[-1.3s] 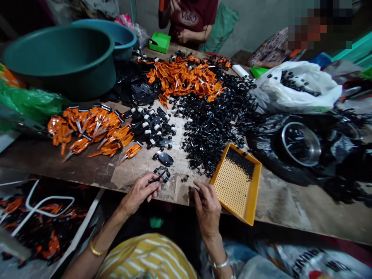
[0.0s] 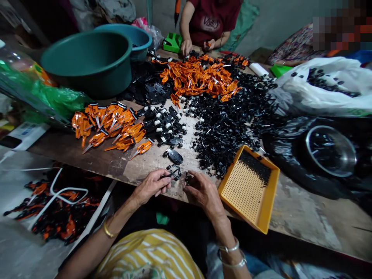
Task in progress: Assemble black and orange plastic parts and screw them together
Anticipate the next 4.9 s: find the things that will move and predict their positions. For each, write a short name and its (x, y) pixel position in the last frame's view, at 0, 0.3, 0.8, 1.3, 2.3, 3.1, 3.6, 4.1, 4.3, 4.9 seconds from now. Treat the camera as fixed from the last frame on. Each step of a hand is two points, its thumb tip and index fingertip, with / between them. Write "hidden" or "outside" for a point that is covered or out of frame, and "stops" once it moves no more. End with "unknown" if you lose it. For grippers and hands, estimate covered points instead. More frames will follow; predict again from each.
black toy car chassis: (173, 173) (174, 172) (176, 183) (177, 185) (177, 186) (185, 194) (184, 196) (198, 192) (196, 184) (195, 182)
axle with black wheels: (188, 178) (190, 181) (180, 184) (179, 185) (179, 184) (186, 190) (183, 189) (199, 186) hidden hidden
left hand: (174, 178)/(172, 180) (173, 178)/(171, 181) (170, 187)/(171, 190) (171, 188)/(172, 191) (173, 188)/(172, 193) (179, 193)/(175, 201) (175, 201)/(175, 200) (189, 207)/(195, 186) (165, 169)/(168, 159) (145, 152)/(147, 145)
right hand: (187, 184)/(187, 173) (190, 184)/(188, 175) (180, 190)/(178, 180) (179, 189)/(177, 179) (179, 195)/(178, 181) (188, 195)/(184, 192) (185, 193)/(184, 201) (197, 189)/(195, 189) (200, 185)/(200, 187) (197, 183)/(196, 185)

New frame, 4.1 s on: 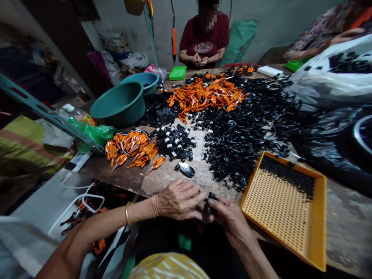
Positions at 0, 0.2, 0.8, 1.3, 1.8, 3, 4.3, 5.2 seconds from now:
black toy car chassis: (210, 204) (208, 196) (207, 194) (194, 193) (189, 188) (191, 188) (187, 185) (176, 186)
orange toy car body: (158, 163) (158, 163) (162, 162) (170, 176) (176, 181) (181, 181) (176, 179) (168, 183)
left hand: (202, 220)/(205, 197) (175, 181)/(177, 171) (158, 167)/(160, 160) (170, 180)/(172, 171) (178, 188)/(177, 176) (182, 187)/(181, 176) (182, 179)/(179, 175) (174, 185)/(167, 182)
right hand: (207, 200)/(208, 202) (212, 196)/(214, 200) (207, 194)/(210, 197) (196, 193)/(198, 194) (192, 188)/(194, 192) (195, 186)/(197, 189) (188, 184)/(193, 191) (179, 187)/(183, 183)

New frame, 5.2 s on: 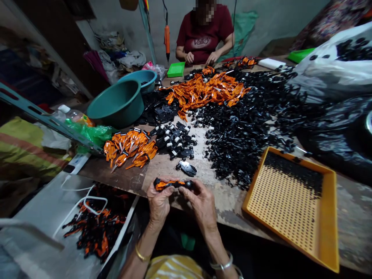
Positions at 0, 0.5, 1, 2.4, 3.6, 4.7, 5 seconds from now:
black toy car chassis: (176, 187) (180, 189) (180, 190) (168, 184) (167, 176) (170, 180) (187, 183)
orange toy car body: (169, 184) (172, 184) (171, 184) (166, 181) (164, 173) (166, 175) (184, 177)
left hand: (174, 186)/(167, 183) (176, 185)/(171, 181) (173, 191)/(173, 179) (169, 187)/(172, 172) (169, 181)/(172, 174) (169, 172)/(172, 169) (190, 184)/(190, 175)
right hand: (180, 187)/(184, 183) (182, 189)/(185, 191) (182, 191)/(185, 194) (177, 191)/(169, 177) (176, 183)/(166, 171) (179, 187)/(179, 174) (192, 193)/(189, 178)

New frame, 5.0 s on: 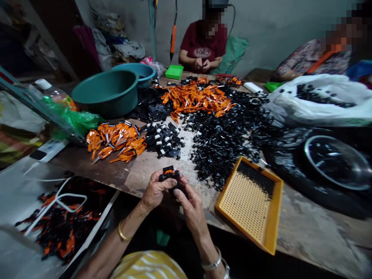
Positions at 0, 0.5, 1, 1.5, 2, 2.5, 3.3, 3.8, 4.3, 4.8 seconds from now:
black toy car chassis: (171, 181) (193, 183) (202, 200) (204, 196) (205, 197) (205, 198) (203, 198) (204, 198) (203, 198) (199, 193)
orange toy car body: (170, 174) (192, 177) (201, 195) (203, 192) (204, 193) (205, 195) (203, 195) (203, 195) (203, 195) (198, 189)
orange electric screwdriver: hidden hidden outside outside outside outside (305, 210) (320, 221) (335, 233) outside
left hand: (174, 181)/(175, 173) (203, 177)/(199, 177) (211, 191)/(206, 194) (214, 190)/(208, 191) (215, 190)/(209, 191) (215, 187)/(211, 189) (211, 185)/(210, 190) (212, 185)/(212, 191) (211, 185)/(209, 189) (205, 180)/(204, 184)
right hand: (174, 189)/(173, 176) outside outside (295, 203)/(314, 201) (286, 199)/(303, 198) (312, 211)/(337, 208) (259, 205)/(255, 209) unknown

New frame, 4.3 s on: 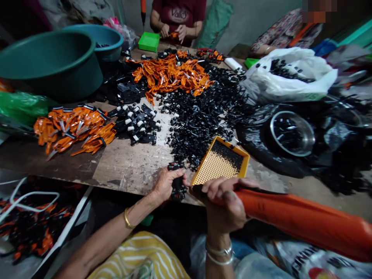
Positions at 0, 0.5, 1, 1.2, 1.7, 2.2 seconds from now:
orange electric screwdriver: (285, 213) (326, 216) (311, 206) (309, 204) (326, 226) (284, 217)
right hand: (237, 191)/(236, 192) (256, 184)/(268, 182) (248, 180)/(264, 177) (247, 179)/(264, 176) (267, 200)/(285, 194) (232, 196)/(245, 191)

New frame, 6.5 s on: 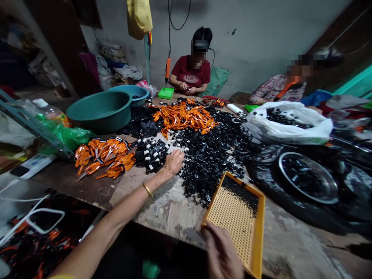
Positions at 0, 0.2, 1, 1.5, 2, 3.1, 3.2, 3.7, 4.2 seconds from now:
black toy car chassis: hidden hidden (187, 213) (183, 215) (184, 217) (174, 186) (173, 189) (177, 200) (169, 218)
axle with black wheels: hidden hidden hidden hidden hidden (197, 200) (195, 201) (181, 204) (172, 219)
left hand: (179, 161)/(184, 160) (182, 158)/(187, 157) (185, 171)/(186, 168) (197, 151)/(198, 149) (193, 150)/(194, 149) (181, 179)/(179, 179) (179, 186)/(179, 186) (175, 194)/(175, 195) (164, 218)/(164, 214)

